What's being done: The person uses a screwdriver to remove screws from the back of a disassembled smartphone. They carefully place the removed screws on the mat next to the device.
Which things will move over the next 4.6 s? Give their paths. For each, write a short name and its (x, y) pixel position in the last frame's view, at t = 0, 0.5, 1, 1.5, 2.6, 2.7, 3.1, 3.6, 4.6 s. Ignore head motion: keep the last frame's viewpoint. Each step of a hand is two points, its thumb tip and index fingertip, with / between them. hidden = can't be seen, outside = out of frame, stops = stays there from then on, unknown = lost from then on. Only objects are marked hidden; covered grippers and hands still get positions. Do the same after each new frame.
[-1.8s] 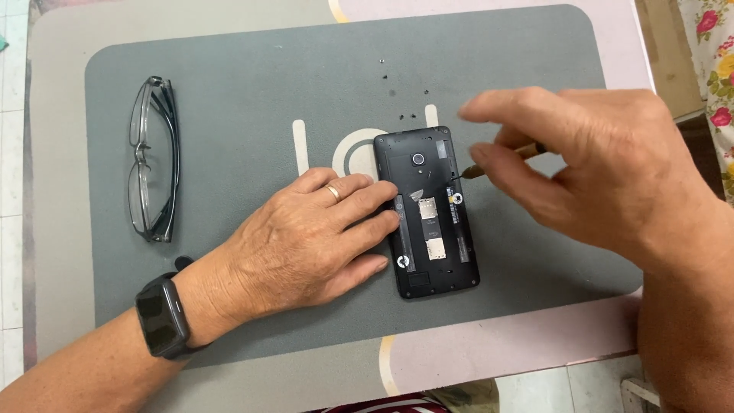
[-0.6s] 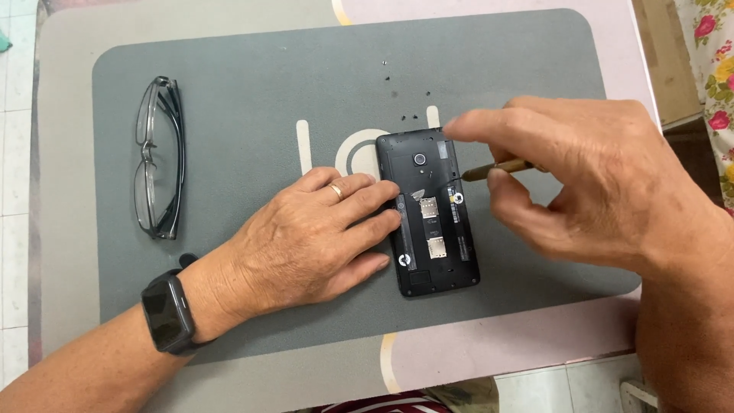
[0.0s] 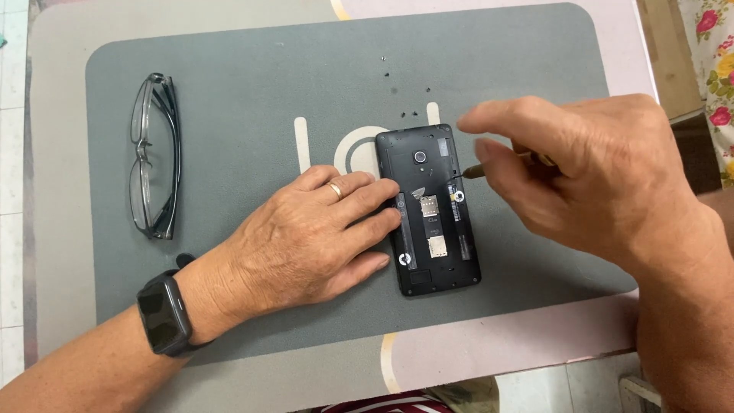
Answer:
small brown precision screwdriver: (521, 158) (513, 168) (517, 154) (516, 156) (506, 159) (504, 152) (503, 149) (501, 156) (509, 149)
right hand: (498, 140)/(472, 130) (519, 157)/(460, 138) (490, 145)/(465, 132) (489, 144)/(467, 133) (497, 149)/(454, 126) (479, 143)/(461, 122) (491, 146)/(452, 131) (486, 147)/(456, 125) (506, 144)/(458, 116)

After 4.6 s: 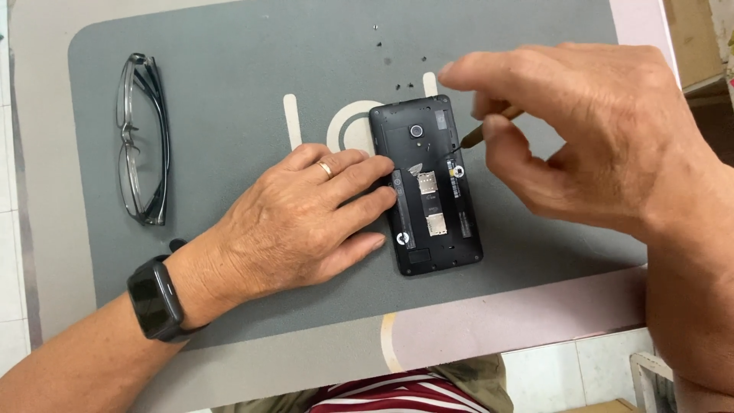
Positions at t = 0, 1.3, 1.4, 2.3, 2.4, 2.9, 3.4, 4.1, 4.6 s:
small brown precision screwdriver: (508, 115) (511, 120) (510, 121) (492, 130) (511, 119) (510, 116) (495, 126) (501, 120) (514, 115)
right hand: (505, 110)/(451, 81) (480, 102)/(461, 89) (472, 102)/(463, 90) (500, 119)/(455, 104) (482, 105)/(463, 94) (492, 107)/(464, 92) (512, 125)/(453, 101) (495, 115)/(455, 88) (474, 110)/(465, 86)

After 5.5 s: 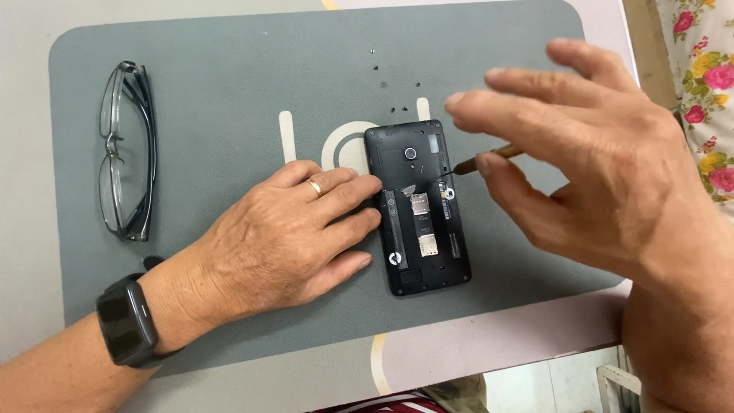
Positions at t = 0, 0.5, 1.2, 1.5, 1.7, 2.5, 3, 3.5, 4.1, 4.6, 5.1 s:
small brown precision screwdriver: (505, 151) (503, 156) (461, 169) (459, 170) (462, 167) (463, 169) (463, 168) (464, 167) (462, 170) (497, 152) (466, 165)
right hand: (487, 145)/(461, 112) (508, 142)/(469, 132) (488, 127)/(463, 143) (479, 127)/(466, 147) (490, 138)/(449, 130) (484, 145)/(457, 133) (471, 153)/(446, 148) (481, 144)/(454, 135) (494, 158)/(442, 149) (473, 131)/(465, 131) (478, 141)/(457, 127)

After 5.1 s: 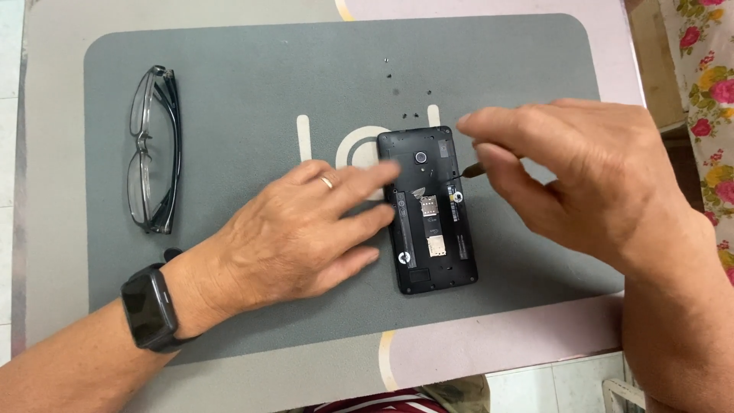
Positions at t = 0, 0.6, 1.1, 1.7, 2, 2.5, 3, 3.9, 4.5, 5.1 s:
small brown precision screwdriver: (476, 170) (497, 164) (478, 171) (502, 165) (478, 176) (478, 173) (481, 174) (516, 157) stops
left hand: (376, 242)/(384, 207) (377, 253)/(392, 215) (376, 253)/(375, 221) (373, 252)/(374, 223) (383, 287)/(404, 216) (388, 295)/(401, 215) (381, 279)/(394, 214) stops
right hand: (488, 148)/(468, 134) (506, 149)/(469, 136) (500, 147)/(471, 138) (489, 152)/(467, 137) (512, 165)/(461, 158) (481, 139)/(482, 146) (516, 151)/(464, 141) (506, 137)/(475, 133) (492, 150)/(469, 133) (482, 143)/(477, 126)

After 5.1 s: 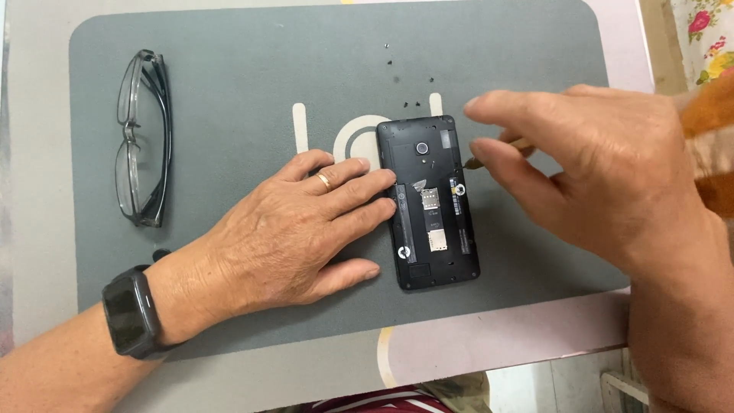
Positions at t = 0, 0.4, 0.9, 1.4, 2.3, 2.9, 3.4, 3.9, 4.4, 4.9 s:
small brown precision screwdriver: (518, 145) (511, 147) (521, 144) (510, 140) (499, 141) (485, 163) (479, 165) (504, 154) (501, 153) (497, 155)
left hand: (376, 269)/(387, 206) (376, 270)/(387, 206) (375, 267)/(386, 205) (373, 258)/(383, 201) (373, 163)/(377, 134) (379, 181)/(380, 151) (379, 178)/(380, 151) (379, 174)/(383, 150) (371, 159)/(380, 147) (353, 139)/(387, 127)
right hand: (485, 131)/(479, 113) (507, 138)/(477, 116) (496, 130)/(487, 115) (485, 132)/(472, 107) (496, 114)/(495, 80) (518, 145)/(463, 128) (485, 128)/(472, 116) (523, 135)/(486, 102) (507, 120)/(502, 103) (523, 129)/(485, 115)

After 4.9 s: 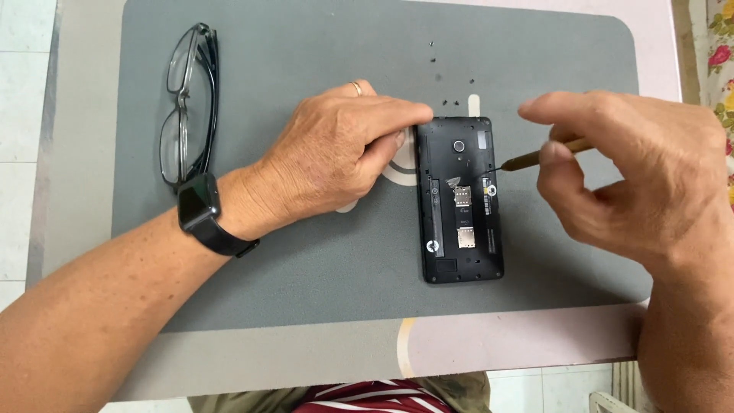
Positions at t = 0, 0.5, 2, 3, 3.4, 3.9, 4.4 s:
small brown precision screwdriver: (537, 157) (564, 146) (530, 154) (545, 152) (560, 141) (559, 144) (543, 158)
left hand: (394, 130)/(429, 121) (397, 128)/(429, 116) (401, 148)/(416, 151) (464, 253)/(460, 243) (465, 269)/(438, 276) (455, 279)/(432, 285) (455, 280)/(432, 284)
right hand: (564, 135)/(530, 117) (549, 129)/(532, 114) (543, 123)/(530, 89) (559, 150)/(520, 107) (541, 138)/(535, 104) (542, 139)/(536, 112) (544, 153)/(526, 129)

